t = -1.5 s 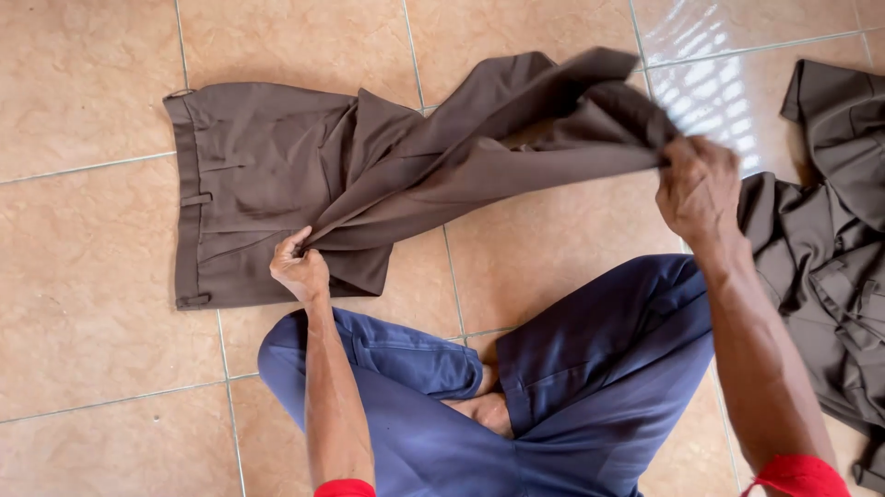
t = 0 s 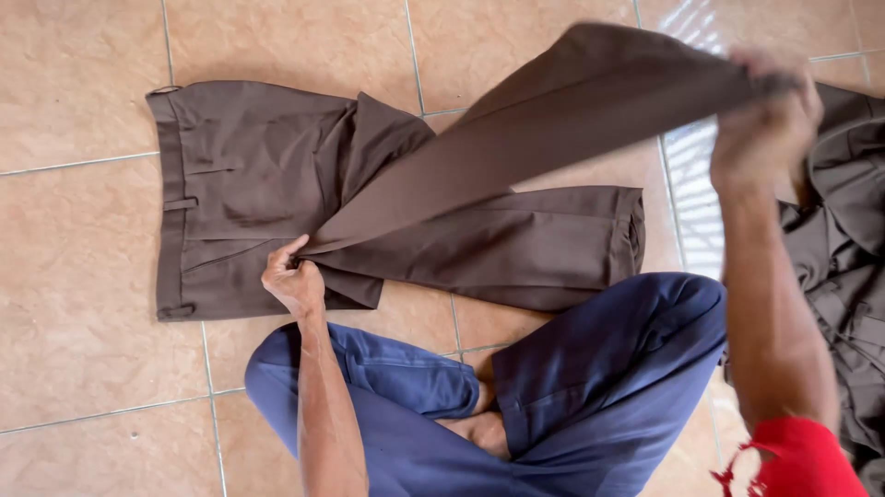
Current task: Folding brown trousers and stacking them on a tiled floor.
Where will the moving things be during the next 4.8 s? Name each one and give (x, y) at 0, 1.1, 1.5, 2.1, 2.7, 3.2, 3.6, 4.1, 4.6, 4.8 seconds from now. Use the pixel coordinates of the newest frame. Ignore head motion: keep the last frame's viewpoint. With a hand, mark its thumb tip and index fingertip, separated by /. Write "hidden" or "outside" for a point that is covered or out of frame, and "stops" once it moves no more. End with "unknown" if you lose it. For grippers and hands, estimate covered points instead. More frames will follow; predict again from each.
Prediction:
brown trousers: (380, 193) (373, 201) (375, 196) (341, 213) (340, 208) (342, 210) (337, 209) (333, 229) (393, 197) (387, 105)
left hand: (301, 269)/(306, 236) (296, 258)/(298, 226) (285, 256)/(277, 234) (250, 267)/(241, 250) (242, 278)/(246, 245) (237, 278)/(242, 242) (237, 280)/(241, 245) (234, 287)/(233, 252) (258, 199)/(272, 152) (189, 107)/(202, 47)
right hand: (750, 76)/(733, 79) (581, 276)/(586, 270) (631, 166)/(631, 152) (565, 253)/(570, 225) (598, 292)/(594, 283) (583, 318)/(576, 313) (577, 303)/(583, 303) (705, 181)/(695, 167) (820, 128)/(796, 97) (867, 51)/(840, 17)

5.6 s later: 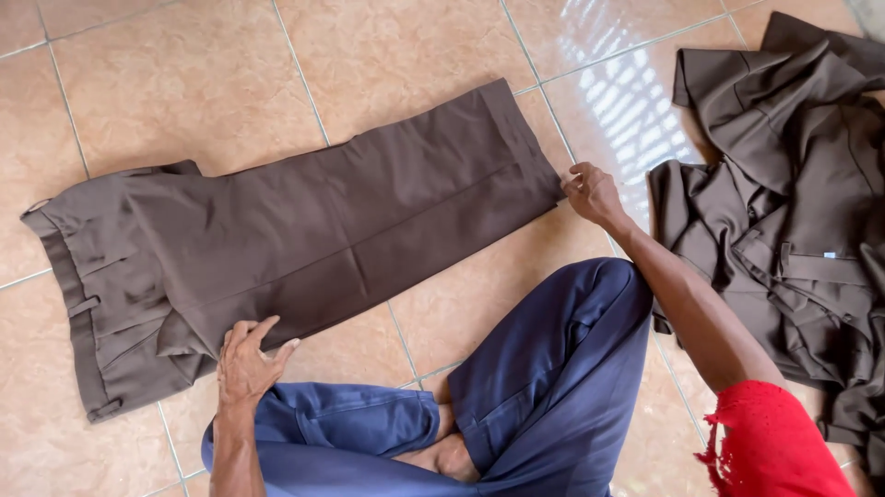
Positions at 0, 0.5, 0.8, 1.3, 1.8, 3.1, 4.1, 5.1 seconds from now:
brown trousers: (304, 242) (305, 235) (300, 235) (308, 231) (317, 239) (322, 255) (340, 247) (351, 246)
left hand: (290, 346)/(275, 322) (256, 319)/(258, 318) (252, 329)/(253, 330) (263, 330)/(263, 331) (270, 340)/(268, 335) (121, 410)/(86, 420) (230, 239)/(199, 226) (242, 242)/(213, 233)
right hand: (565, 190)/(567, 173) (555, 186)/(561, 190) (545, 215)/(557, 207) (542, 201)/(556, 196) (566, 201)/(575, 203) (616, 195)/(619, 197) (600, 130)/(606, 139) (594, 108)/(599, 102)

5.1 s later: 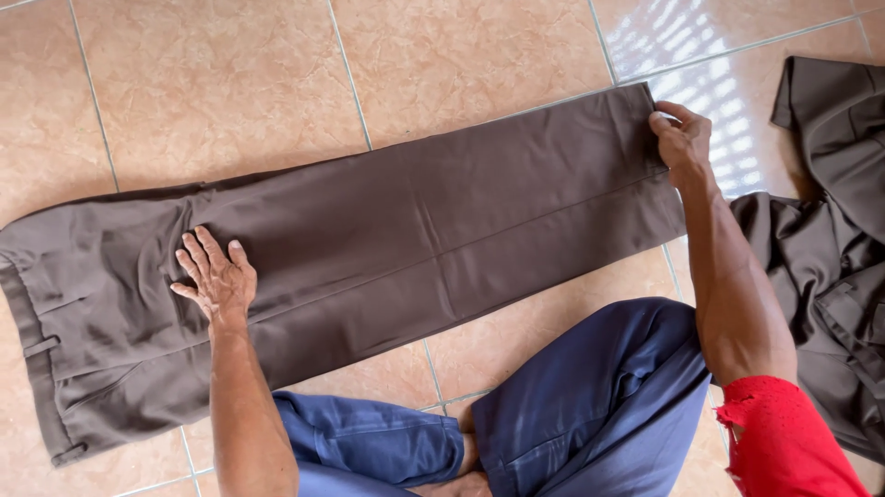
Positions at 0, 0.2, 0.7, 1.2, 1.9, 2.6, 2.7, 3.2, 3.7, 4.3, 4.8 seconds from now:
brown trousers: (353, 260) (351, 264) (346, 264) (338, 250) (336, 251) (355, 249) (358, 247) (363, 260) (206, 391) (260, 298) (252, 315)
left hand: (231, 246)/(198, 232) (233, 250)/(198, 237) (296, 273)/(258, 251) (359, 298)/(325, 272) (465, 328)/(454, 297) (453, 336)/(448, 318) (452, 343)/(441, 322) (469, 341)/(453, 316) (496, 349)/(481, 322) (478, 343)/(477, 332) (302, 377)/(263, 379)
right hand: (654, 110)/(660, 103) (642, 127)/(658, 134) (632, 136)/(653, 151) (624, 160)/(645, 169) (623, 173)/(634, 165) (633, 177)/(640, 169) (627, 176)/(642, 169) (700, 137)/(683, 121) (237, 351)/(238, 273) (464, 277)/(486, 264) (464, 273)/(471, 267)

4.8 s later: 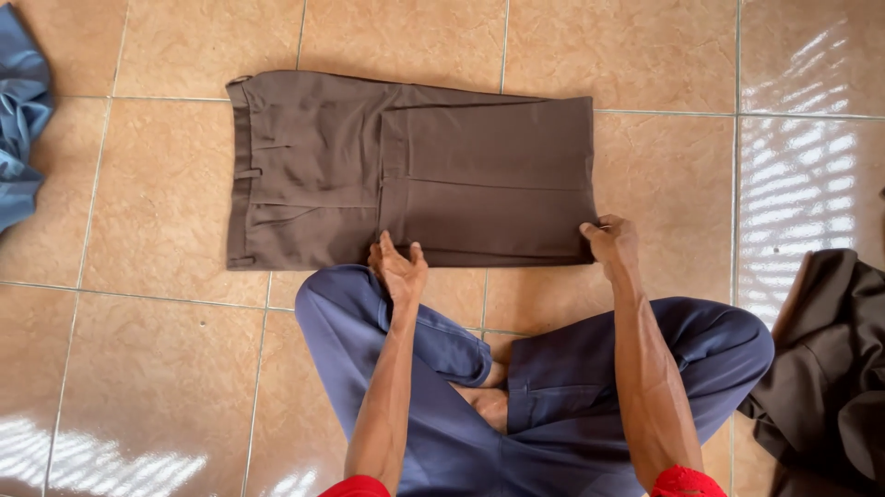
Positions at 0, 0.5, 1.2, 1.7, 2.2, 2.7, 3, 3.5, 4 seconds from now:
brown trousers: (408, 177) (450, 158) (450, 151) (461, 145) (476, 150) (479, 150) (489, 149) (460, 124) (422, 126)
left hand: (416, 245)/(388, 232) (431, 220)/(418, 220) (429, 229)/(417, 215) (437, 218)/(429, 203) (404, 216)/(378, 202) (470, 244)/(455, 216) (485, 252)/(461, 225) (510, 249)/(488, 222) (505, 264)/(497, 246)
right hand: (586, 226)/(593, 225) (625, 221)/(636, 222) (628, 226)/(642, 220) (634, 230)/(644, 227) (650, 239)/(649, 233) (646, 217)/(652, 225) (683, 209)/(687, 213) (592, 112)/(609, 85) (436, 184)/(442, 171)

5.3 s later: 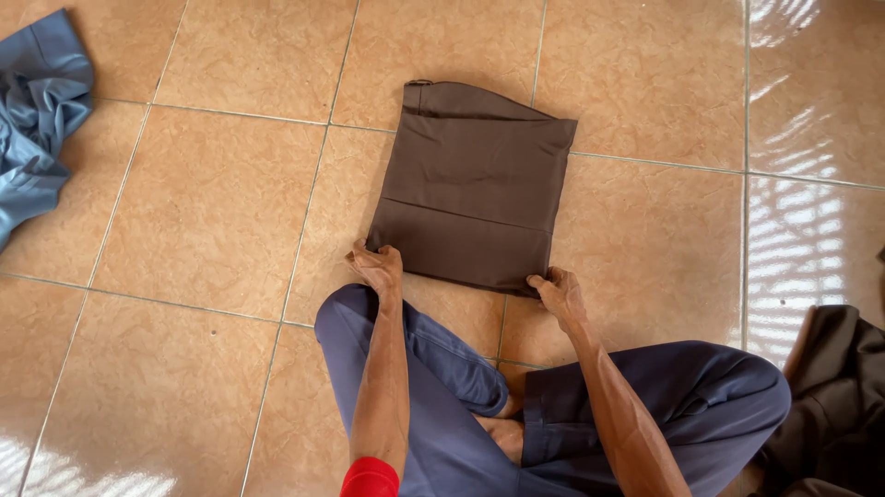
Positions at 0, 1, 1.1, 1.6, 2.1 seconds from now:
brown trousers: (473, 189) (509, 172) stops
left hand: (380, 252)/(364, 241) (543, 268)/(522, 242) (544, 266)/(522, 241) (545, 261)/(523, 237) (547, 261)/(527, 234)
right hand: (529, 278)/(535, 282) (548, 197)/(564, 173) (555, 182)/(571, 158) (573, 136)/(584, 119) (565, 193)/(579, 167)

